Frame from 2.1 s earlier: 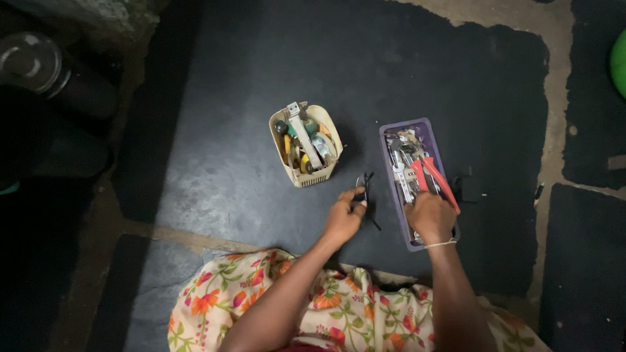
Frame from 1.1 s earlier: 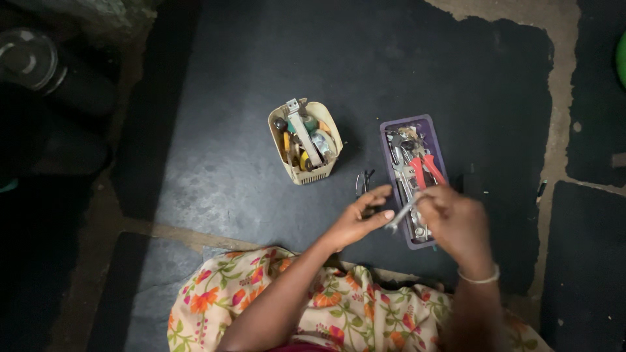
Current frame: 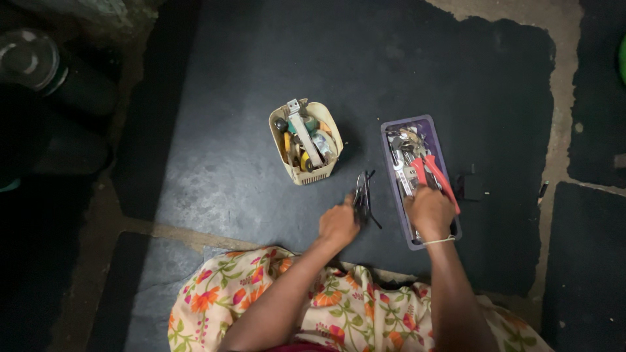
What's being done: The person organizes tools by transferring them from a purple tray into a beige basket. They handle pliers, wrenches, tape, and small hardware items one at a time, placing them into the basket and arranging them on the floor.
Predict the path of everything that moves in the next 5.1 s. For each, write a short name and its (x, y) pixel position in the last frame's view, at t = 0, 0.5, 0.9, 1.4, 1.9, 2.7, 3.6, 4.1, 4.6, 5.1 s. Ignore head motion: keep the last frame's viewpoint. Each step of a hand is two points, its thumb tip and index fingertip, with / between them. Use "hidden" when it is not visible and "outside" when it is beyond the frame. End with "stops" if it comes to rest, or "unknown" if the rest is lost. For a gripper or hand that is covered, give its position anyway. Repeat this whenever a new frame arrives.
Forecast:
red-handled pliers: (427, 171) (427, 171) (427, 171) (426, 169) (423, 167) (436, 175) (367, 194) stops
silver open-ended wrench: hidden (415, 202) (364, 206) (354, 194) (357, 197) (352, 202) (352, 202) (352, 202) (352, 202) hidden
left hand: (355, 220)/(349, 191) (360, 204)/(357, 196) (365, 192)/(368, 202) (354, 196)/(354, 191) (351, 204)/(354, 195) (344, 203)/(346, 191) (343, 203)/(346, 190) (343, 203)/(345, 184) (345, 205)/(344, 184) (350, 200)/(349, 183)
right hand: (408, 198)/(417, 199) (409, 199)/(413, 199) (389, 209)/(382, 210) (426, 194)/(438, 182) (421, 190)/(433, 187) (443, 206)/(451, 209) (359, 222)/(370, 216) (361, 218)/(375, 217) (421, 193)/(431, 205) (427, 217)/(427, 217)

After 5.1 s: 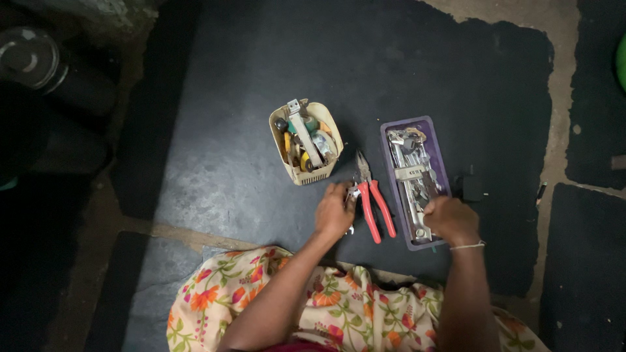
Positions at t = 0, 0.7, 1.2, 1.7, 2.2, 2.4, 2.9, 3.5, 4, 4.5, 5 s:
white plate with holes: hidden (381, 221) (362, 208) (355, 195) (363, 207) (361, 205) (353, 197) (340, 195) (329, 192) stops
left hand: (350, 199)/(349, 182) (374, 204)/(385, 209) (361, 189)/(359, 198) (353, 196)/(354, 175) (361, 189)/(363, 195) (356, 187)/(356, 195) (351, 202)/(354, 184) (356, 201)/(358, 182) (382, 212)/(386, 200) (364, 196)/(356, 201) (345, 204)/(349, 191)
right hand: (426, 217)/(426, 217) (393, 214)/(390, 207) (416, 203)/(414, 205) (413, 207)/(418, 212) (408, 188)/(411, 175) (397, 185)/(398, 168) (421, 174)/(417, 170) (420, 189)/(414, 184) (385, 196)/(378, 194) (431, 182)/(428, 175) (416, 187)/(421, 170)

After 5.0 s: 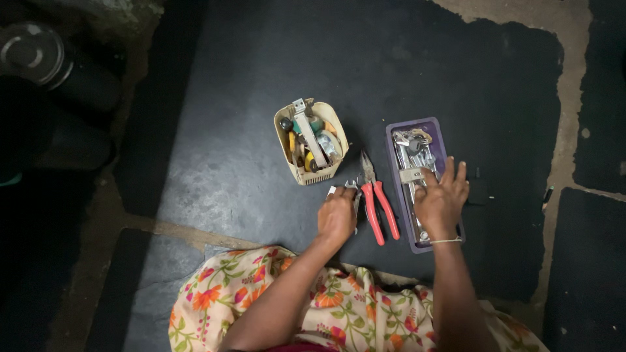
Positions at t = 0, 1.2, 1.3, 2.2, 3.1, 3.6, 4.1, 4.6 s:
metal rod with white bracket: (412, 175) (410, 178) (411, 180) (426, 172) (368, 198) (372, 201) stops
left hand: (348, 205)/(352, 192) (357, 202)/(357, 192) (357, 203)/(358, 192) (360, 195)/(361, 189) (353, 193)/(357, 183) (355, 197)/(360, 188) (358, 196)/(362, 189) (361, 196)/(364, 189)
right hand: (420, 189)/(425, 171) (414, 190)/(416, 168) (414, 190)/(419, 168) (445, 170)/(446, 161) (384, 198)/(376, 188) (451, 188)/(447, 189) (417, 193)/(433, 208) (417, 190)/(430, 199)

